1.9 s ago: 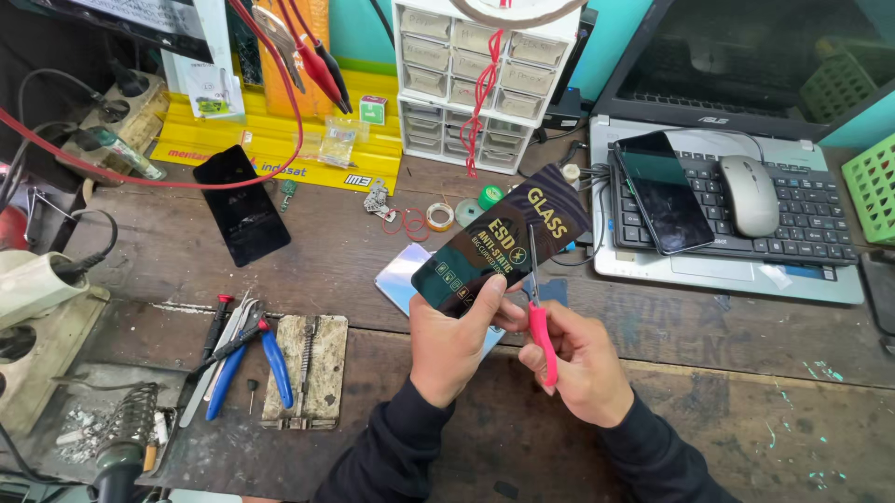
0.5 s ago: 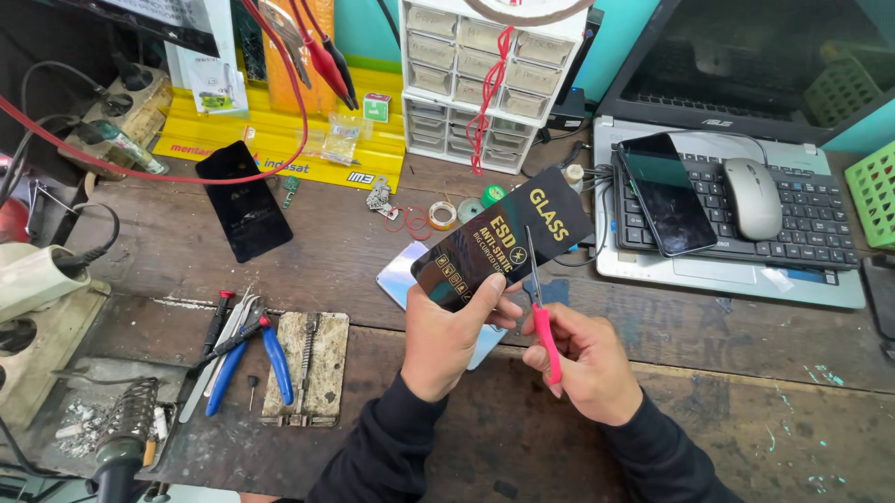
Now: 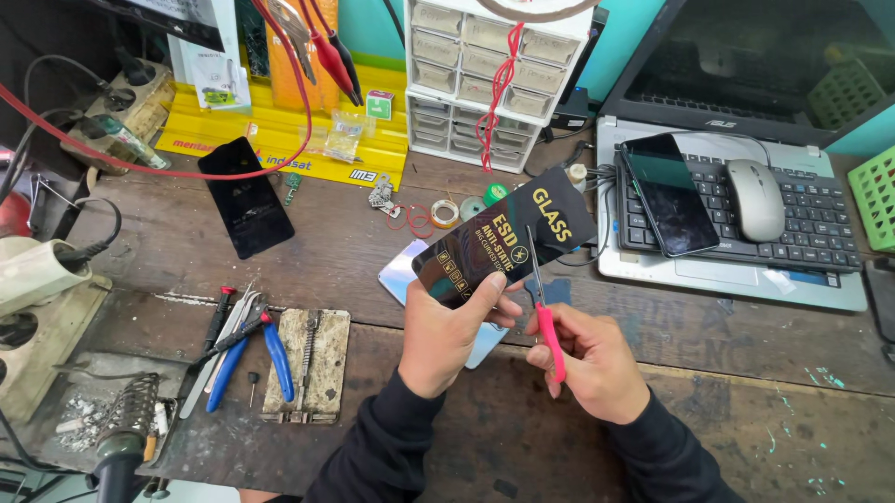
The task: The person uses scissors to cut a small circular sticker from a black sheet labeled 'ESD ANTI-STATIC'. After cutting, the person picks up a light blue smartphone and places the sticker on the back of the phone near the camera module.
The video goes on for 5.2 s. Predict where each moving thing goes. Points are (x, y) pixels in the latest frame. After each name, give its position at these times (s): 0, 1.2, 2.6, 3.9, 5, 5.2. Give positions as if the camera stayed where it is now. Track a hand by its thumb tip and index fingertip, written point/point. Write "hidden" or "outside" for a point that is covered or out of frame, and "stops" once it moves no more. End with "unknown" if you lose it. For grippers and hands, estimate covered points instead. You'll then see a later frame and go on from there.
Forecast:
pink-handled scissors: (544, 317) (558, 314) (567, 309) (586, 313) (592, 322) (592, 325)
black ESD anti-static sheet: (499, 243) (512, 253) (523, 263) (531, 278) (522, 288) (516, 293)
left hand: (502, 274)/(508, 276) (510, 285)/(511, 291) (523, 299)/(521, 308) (526, 313)/(527, 319) (520, 322)/(520, 325) (526, 325)/(523, 328)
right hand: (530, 347)/(532, 344) (546, 354)/(545, 340) (555, 350)/(553, 336) (581, 359)/(575, 343) (590, 369)/(584, 351) (589, 377)/(582, 356)

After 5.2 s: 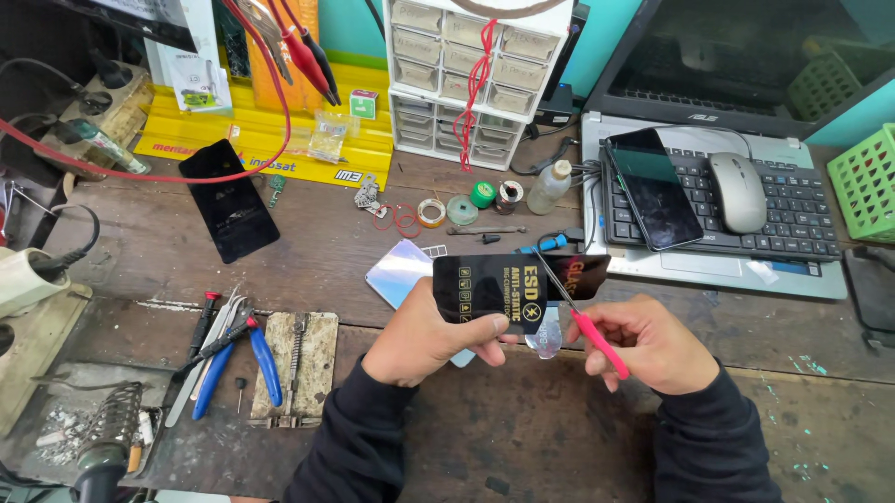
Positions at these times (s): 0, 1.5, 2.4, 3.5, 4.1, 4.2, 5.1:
pink-handled scissors: (580, 319) (586, 321) (589, 292) (607, 282) (522, 325) (520, 328) (548, 325)
black ESD anti-static sheet: (503, 289) (515, 317) (522, 347) (544, 328) (459, 244) (461, 246) (482, 261)
left hand: (513, 320)/(512, 324) (533, 349)/(535, 350) (516, 374)/(521, 374) (541, 365)/(544, 337) (473, 262)/(471, 267) (475, 264)/(474, 265) (493, 281)/(494, 287)
right hand: (578, 371)/(571, 350) (582, 366)/(578, 351) (551, 323)/(559, 298) (558, 303)/(579, 275) (507, 364)/(505, 335) (504, 371)/(506, 345) (536, 375)/(532, 340)

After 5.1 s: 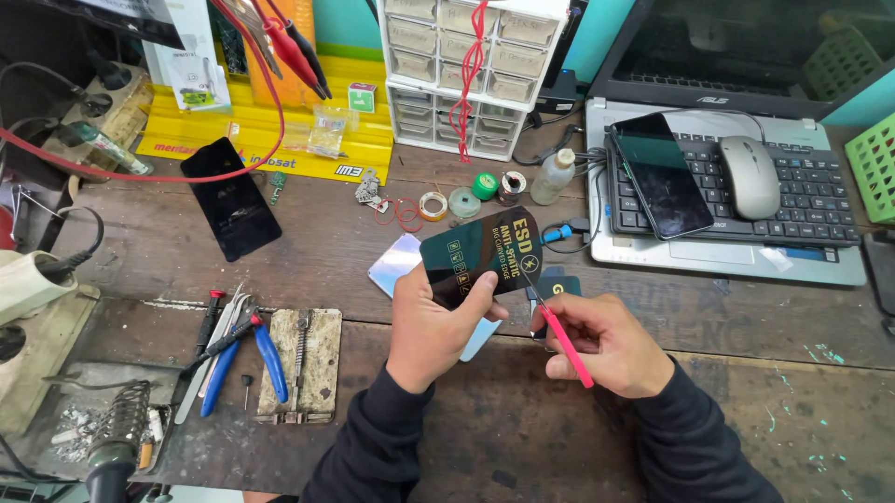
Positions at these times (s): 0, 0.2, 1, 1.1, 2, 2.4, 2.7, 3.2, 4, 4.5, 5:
left hand: (492, 276)/(494, 282) (489, 279)/(491, 284) (485, 275)/(491, 280) (486, 274)/(492, 279) (487, 274)/(494, 282) (492, 280)/(496, 287) (493, 282)/(500, 286) (498, 276)/(502, 288) (500, 279)/(503, 290) (505, 280)/(509, 291) (511, 284)/(515, 294)

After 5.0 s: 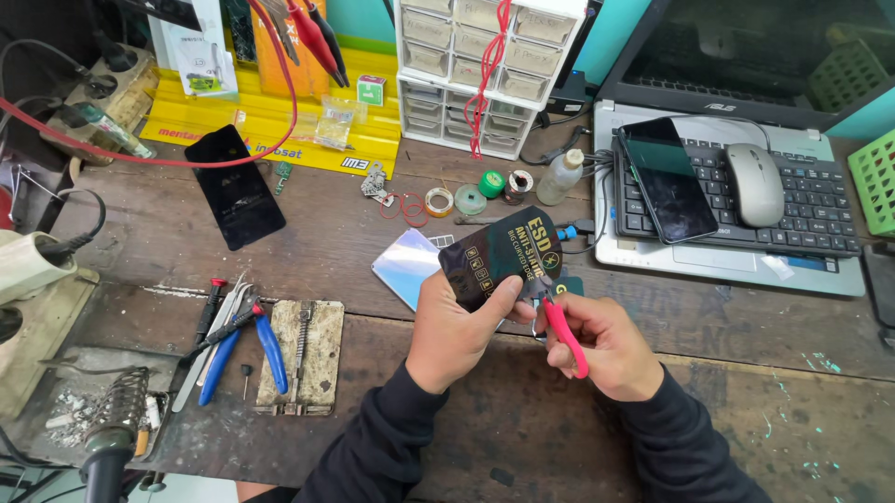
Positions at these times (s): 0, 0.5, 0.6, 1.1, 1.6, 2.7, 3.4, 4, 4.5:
pink-handled scissors: (554, 313) (555, 313) (555, 313) (559, 314) (561, 313) (568, 320) (576, 327) stops
black ESD anti-static sheet: (501, 256) (500, 258) (501, 258) (507, 263) (510, 264) (520, 271) (528, 274) stops
left hand: (520, 281)/(523, 291) (517, 283)/(519, 294) (516, 282)/(518, 293) (524, 286)/(524, 297) (526, 288)/(527, 298) (535, 293)/(539, 310) (547, 299)/(551, 313) (550, 301)/(554, 319) (549, 302)/(553, 321)

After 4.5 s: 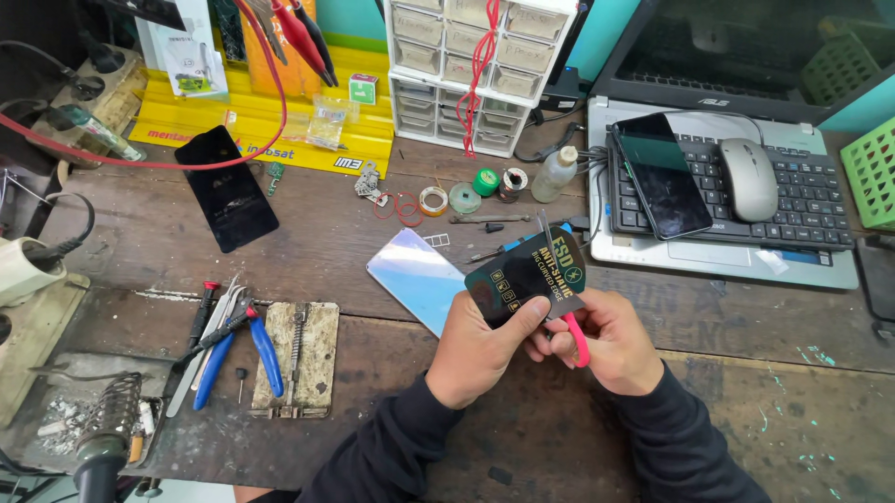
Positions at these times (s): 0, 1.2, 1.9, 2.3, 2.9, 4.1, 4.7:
pink-handled scissors: (573, 327) (577, 332) (580, 334) (582, 334) (586, 333) (662, 282) (640, 252)
black ESD anti-static sheet: (526, 277) (547, 295) (550, 296) (548, 297) (548, 299) (643, 333) (637, 333)
left hand: (543, 302)/(548, 320) (511, 276)/(516, 286) (514, 279)/(517, 291) (516, 280)/(520, 290) (515, 281)/(520, 289) (505, 282)/(542, 251) (525, 272)/(551, 249)
right hand: (540, 339)/(549, 334) (547, 342)/(555, 332) (548, 340)/(560, 338) (552, 344)/(562, 345) (553, 344)/(561, 332) (658, 310)/(654, 302) (595, 270)/(612, 251)

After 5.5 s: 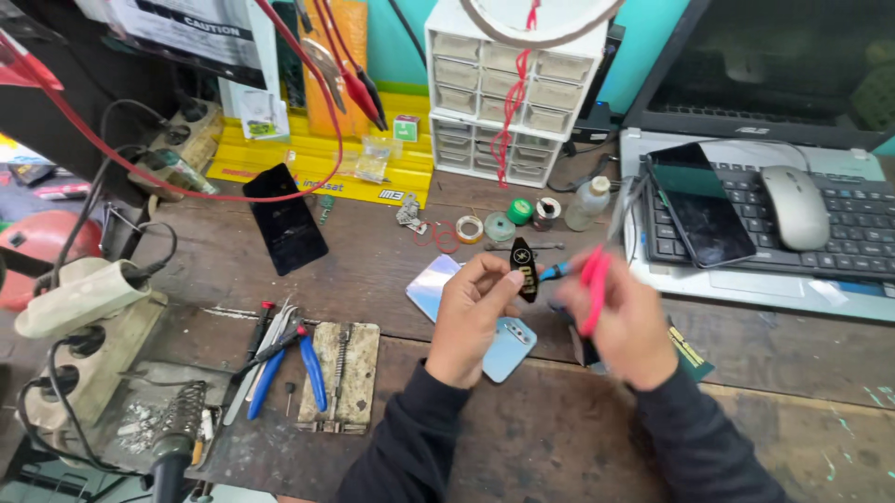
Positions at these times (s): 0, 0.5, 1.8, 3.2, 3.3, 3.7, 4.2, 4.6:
pink-handled scissors: (598, 265) (544, 329) (539, 333) (541, 331) (543, 331) (545, 331) (546, 332) (540, 327)
small black ESD cutout: (523, 268) (511, 266) (506, 269) (502, 271) (503, 271) (503, 271) (503, 270) (494, 271)
left hand: (518, 274)/(511, 277) (509, 276)/(504, 285) (508, 280)/(500, 293) (522, 286)/(507, 295) (523, 287)/(508, 295) (525, 288)/(512, 289) (525, 288)/(516, 300) (516, 284)/(509, 298)
right hand: (559, 291)/(570, 276) (538, 377)/(529, 350) (525, 379)/(520, 343) (520, 375)/(524, 343) (525, 374)/(527, 345) (528, 376)/(527, 346) (530, 372)/(533, 349) (517, 370)/(529, 349)

